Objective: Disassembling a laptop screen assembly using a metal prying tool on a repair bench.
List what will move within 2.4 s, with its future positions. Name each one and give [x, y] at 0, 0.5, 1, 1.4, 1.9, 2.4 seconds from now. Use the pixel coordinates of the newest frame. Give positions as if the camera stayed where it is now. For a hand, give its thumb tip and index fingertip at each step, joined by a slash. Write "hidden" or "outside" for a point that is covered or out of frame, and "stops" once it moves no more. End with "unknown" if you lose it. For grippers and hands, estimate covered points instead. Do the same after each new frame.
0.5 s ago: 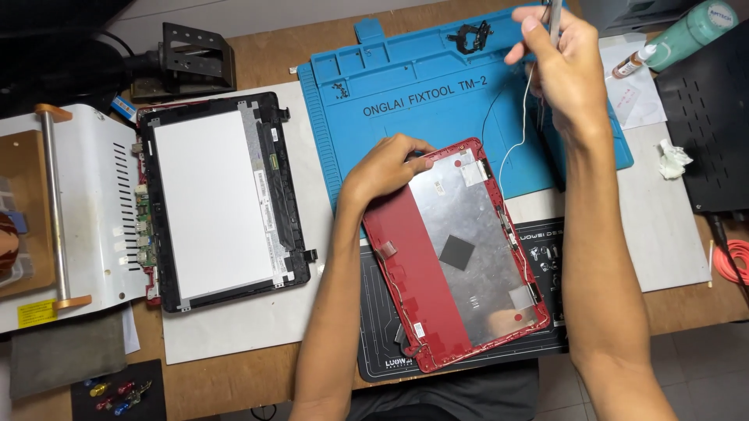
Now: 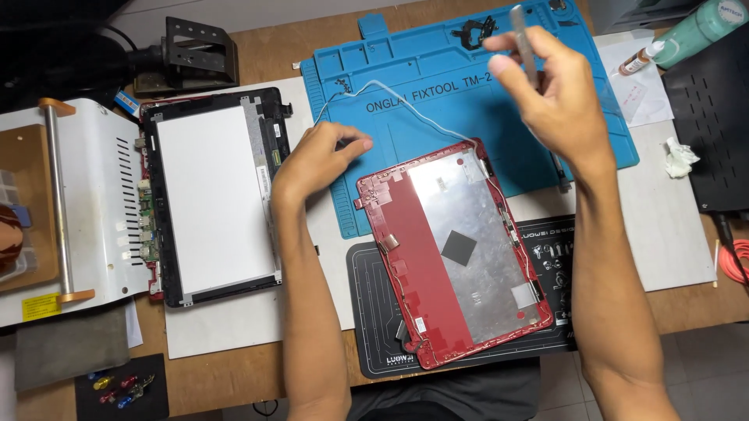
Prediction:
red laptop lid cover: [458, 249] [458, 249] [458, 253] [441, 222] [444, 209] [448, 214]
metal tweezers: [529, 64] [547, 111] [541, 115] [598, 96] [580, 91] [523, 114]
black and white antenna wires: [396, 96] [357, 73] stops
left hand: [370, 143]/[365, 155] [439, 159]/[428, 154] [450, 174]/[440, 160] [402, 130]/[394, 142] [394, 130]/[380, 132] [404, 135]/[399, 111]
right hand: [491, 71]/[483, 51] [554, 87]/[527, 73] [554, 97]/[524, 106] [626, 91]/[591, 86] [575, 95]/[577, 82] [501, 121]/[506, 106]

